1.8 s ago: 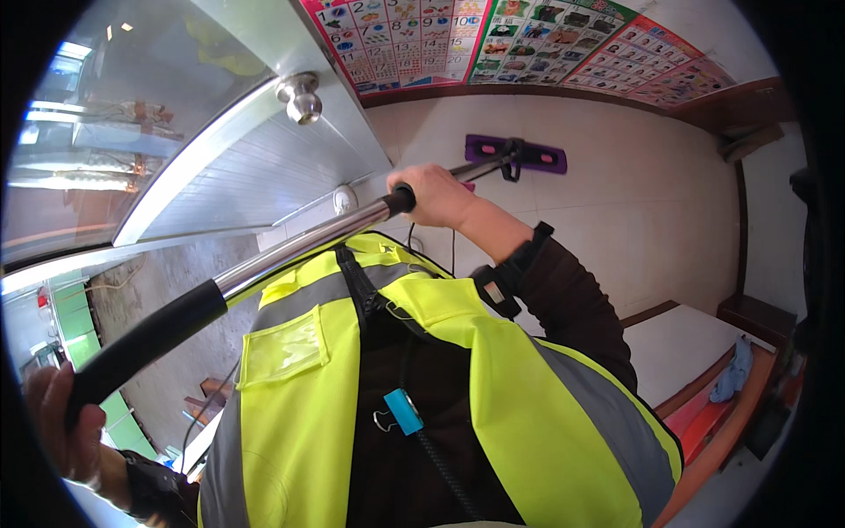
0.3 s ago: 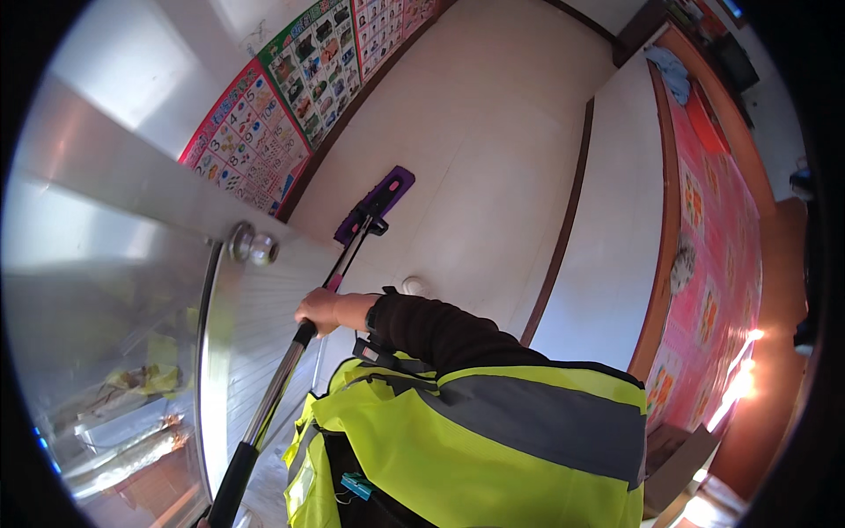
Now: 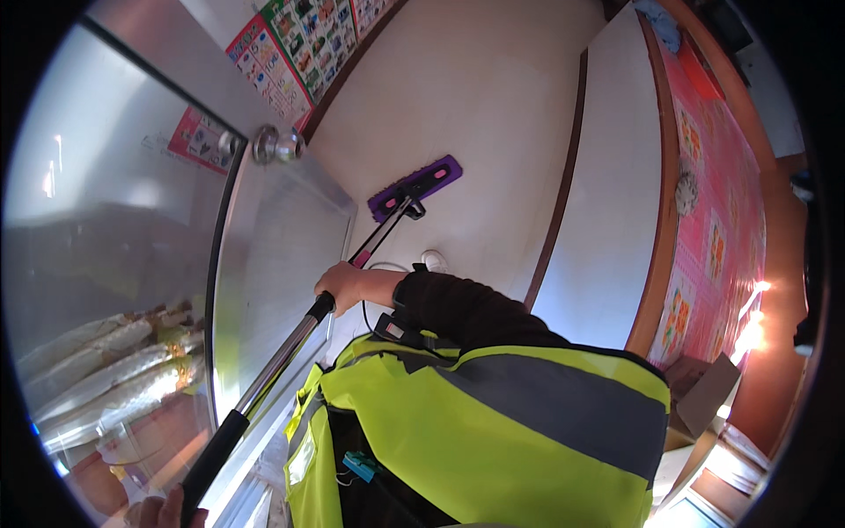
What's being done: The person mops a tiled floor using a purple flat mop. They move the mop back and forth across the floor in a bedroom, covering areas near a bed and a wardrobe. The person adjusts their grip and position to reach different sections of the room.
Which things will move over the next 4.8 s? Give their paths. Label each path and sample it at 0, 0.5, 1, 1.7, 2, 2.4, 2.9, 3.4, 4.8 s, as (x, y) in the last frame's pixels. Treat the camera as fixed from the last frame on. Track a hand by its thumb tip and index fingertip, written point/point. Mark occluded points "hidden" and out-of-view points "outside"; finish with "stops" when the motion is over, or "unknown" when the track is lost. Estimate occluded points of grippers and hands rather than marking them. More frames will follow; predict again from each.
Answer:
purple flat mop with metal handle: (319, 309) (339, 315) (451, 161) (361, 378) (326, 450) (407, 357) (495, 274) (435, 376) (342, 429)
left hand: (176, 511)/(176, 498) (197, 521)/(168, 508) (382, 288)/(382, 245) outside/(227, 523) outside outside/(250, 524) (396, 422)/(407, 405) outside/(299, 522) outside
right hand: (336, 312)/(325, 301) (353, 299)/(340, 297) (445, 162)/(442, 153) (368, 365)/(358, 360) (337, 430)/(327, 427) (408, 323)/(394, 321) (476, 255)/(475, 235) (436, 336)/(432, 331) (352, 371)/(350, 366)

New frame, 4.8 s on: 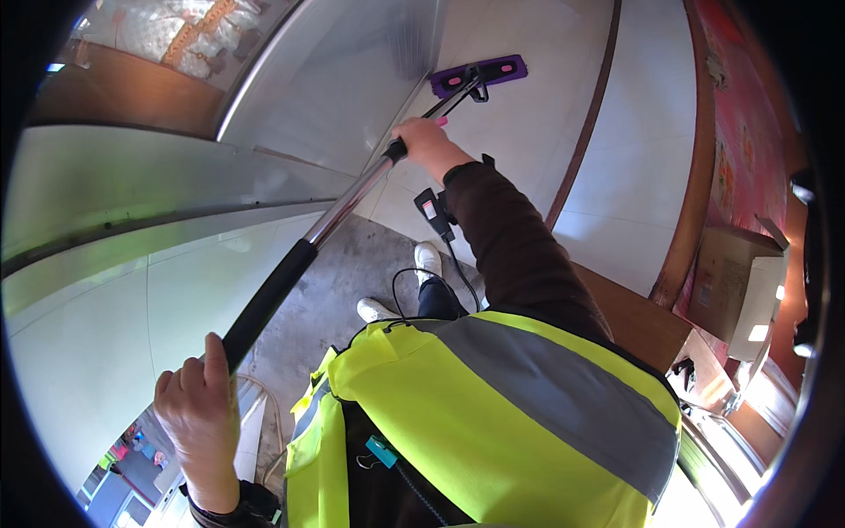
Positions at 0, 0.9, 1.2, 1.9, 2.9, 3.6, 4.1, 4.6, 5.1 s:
purple flat mop with metal handle: (393, 153) (259, 376) (266, 343) (382, 247) (278, 392) (365, 354) (279, 407) (251, 442) (298, 412)
left hand: (212, 368)/(206, 339) (164, 500)/(153, 489) (155, 479)/(145, 470) (193, 419)/(191, 408) (162, 503)/(155, 499) (166, 461)/(168, 451) (154, 488)/(149, 479) (157, 515)/(146, 508) (238, 497)/(238, 496)
right hand: (400, 148)/(399, 142) (280, 354)/(275, 350) (293, 316)/(283, 310) (397, 229)/(396, 220) (296, 359)/(290, 349) (377, 292)/(376, 293) (289, 368)/(290, 370) (266, 422)/(261, 420) (330, 368)/(322, 360)

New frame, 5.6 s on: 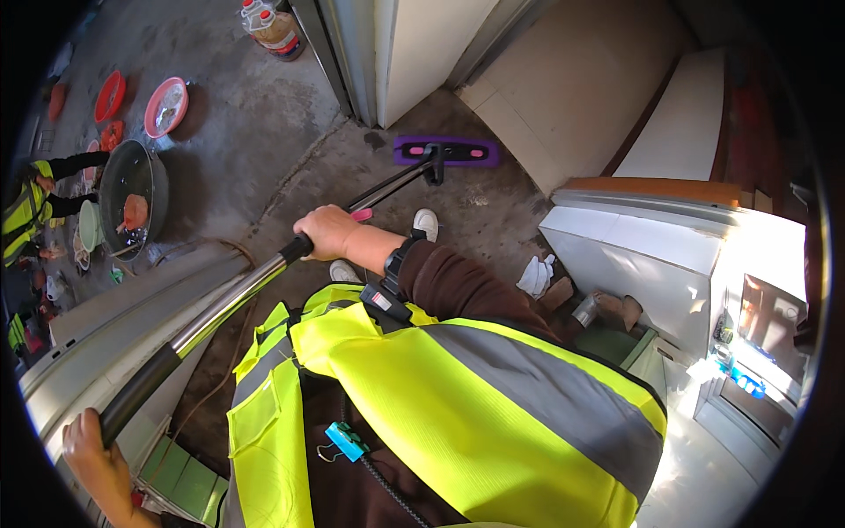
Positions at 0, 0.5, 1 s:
purple flat mop with metal handle: (296, 248) (359, 202) (246, 277)
left hand: (105, 445)/(94, 424) (192, 395)/(186, 378) (102, 469)/(93, 464)
right hand: (306, 254)/(308, 240) (371, 203)/(366, 193) (263, 276)/(257, 266)

